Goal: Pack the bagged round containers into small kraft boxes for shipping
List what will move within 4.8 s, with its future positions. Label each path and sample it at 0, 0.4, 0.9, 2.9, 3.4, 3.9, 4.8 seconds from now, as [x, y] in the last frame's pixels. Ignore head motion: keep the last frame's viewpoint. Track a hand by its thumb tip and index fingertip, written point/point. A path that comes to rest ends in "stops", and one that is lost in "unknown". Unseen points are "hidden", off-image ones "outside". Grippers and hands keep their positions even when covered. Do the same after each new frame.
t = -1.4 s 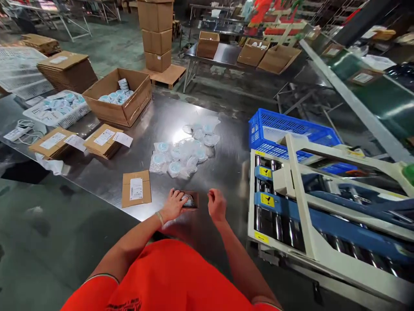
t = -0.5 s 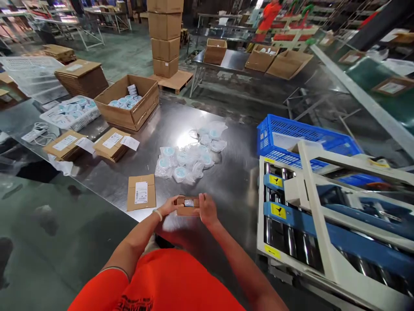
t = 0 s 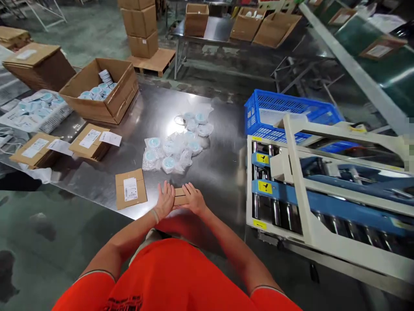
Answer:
small kraft box: [180, 197] [180, 197] [234, 171] hidden hidden hidden hidden
small kraft box with label: [131, 188] [131, 188] [131, 188] [178, 202] [181, 198] [181, 198] [161, 194]
left hand: [179, 205]/[175, 187] [176, 203]/[175, 187] [231, 176]/[232, 161] [181, 192]/[175, 198] [176, 188]/[173, 183] [180, 194]/[177, 190] [157, 202]/[155, 184]
right hand: [179, 205]/[181, 186] [177, 205]/[179, 187] [232, 205]/[236, 198] [185, 211]/[176, 209] [176, 198]/[176, 200] [177, 189]/[178, 188] [169, 173]/[170, 175]

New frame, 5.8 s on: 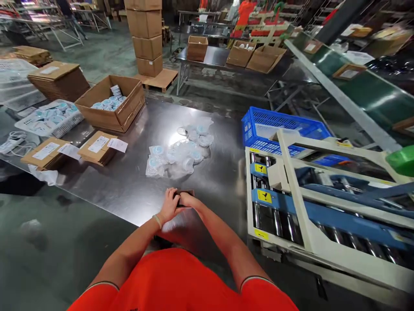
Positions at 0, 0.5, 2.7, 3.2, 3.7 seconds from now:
bagged round container: [180, 184] [182, 199] hidden hidden hidden
left hand: [185, 206]/[181, 198] [186, 208]/[183, 191] [216, 183]/[218, 168] [128, 137]/[128, 130] [125, 112]/[124, 112]

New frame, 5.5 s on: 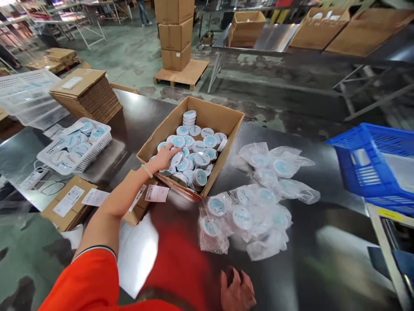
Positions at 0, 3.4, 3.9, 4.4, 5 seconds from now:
large open carton of round containers: [192, 147] [183, 151] stops
large bunch of bagged round containers: [241, 221] [186, 157] [178, 164] stops
small bunch of bagged round containers: [277, 168] [277, 168] [275, 174] [271, 175] [246, 154]
bagged round container: hidden [266, 200] [266, 200] [293, 194] [339, 212]
left hand: [166, 166]/[179, 152] [197, 165]/[185, 152] [249, 179]/[240, 153] [262, 183]/[272, 172] [259, 172]/[257, 179]

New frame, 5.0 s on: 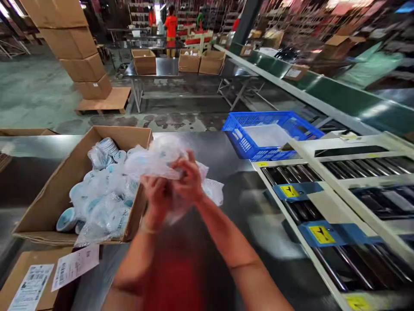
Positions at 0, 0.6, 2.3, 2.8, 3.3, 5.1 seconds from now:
large open carton of round containers: [91, 186] [95, 184] [101, 149] stops
small bunch of bagged round containers: [158, 164] [100, 149] stops
bagged round container: [212, 191] [204, 190] hidden hidden hidden hidden
thick stack of labeled flat kraft boxes: [36, 283] [36, 283] [71, 295] outside outside outside
left hand: [162, 181]/[163, 188] [68, 216]/[68, 207] unknown
right hand: [169, 177]/[166, 170] [171, 182]/[175, 173] [89, 294]/[101, 272] unknown

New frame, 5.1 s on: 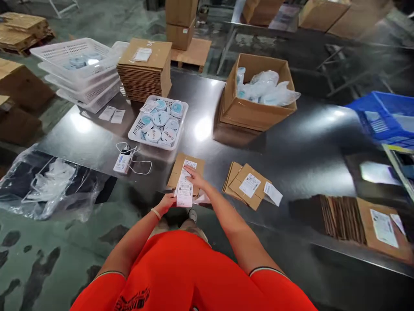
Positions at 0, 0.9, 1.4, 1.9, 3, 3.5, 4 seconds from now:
flat kraft box with label: [187, 173] [190, 170] [237, 179] stops
flat kraft box with label: hidden hidden [188, 172] [188, 172] [188, 172] [187, 173] [227, 177]
strip of white shipping labels: [184, 194] [183, 197] [182, 199] [169, 208] [173, 203] [168, 197] [180, 201]
right hand: [184, 178]/[180, 169] [198, 181]/[201, 179] [200, 199]/[201, 187] [178, 204]/[178, 202] [192, 166]/[198, 156] [203, 176]/[205, 173] [235, 182]/[235, 181]

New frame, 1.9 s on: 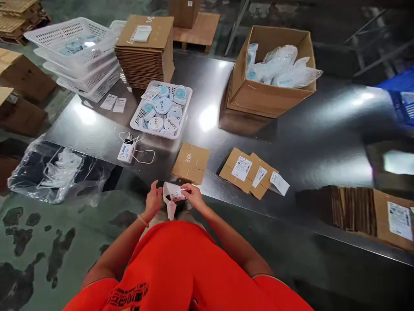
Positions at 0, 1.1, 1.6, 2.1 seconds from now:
flat kraft box with label: [191, 162] [191, 162] [191, 163] [231, 166]
strip of white shipping labels: [172, 196] [176, 191] [171, 185] [184, 190]
left hand: [162, 189]/[158, 182] [182, 197]/[179, 196] [180, 176]/[180, 169] [187, 184]/[188, 180]
right hand: [181, 193]/[181, 190] [196, 155]/[202, 146] [207, 166]/[209, 162] [240, 172]/[241, 170]

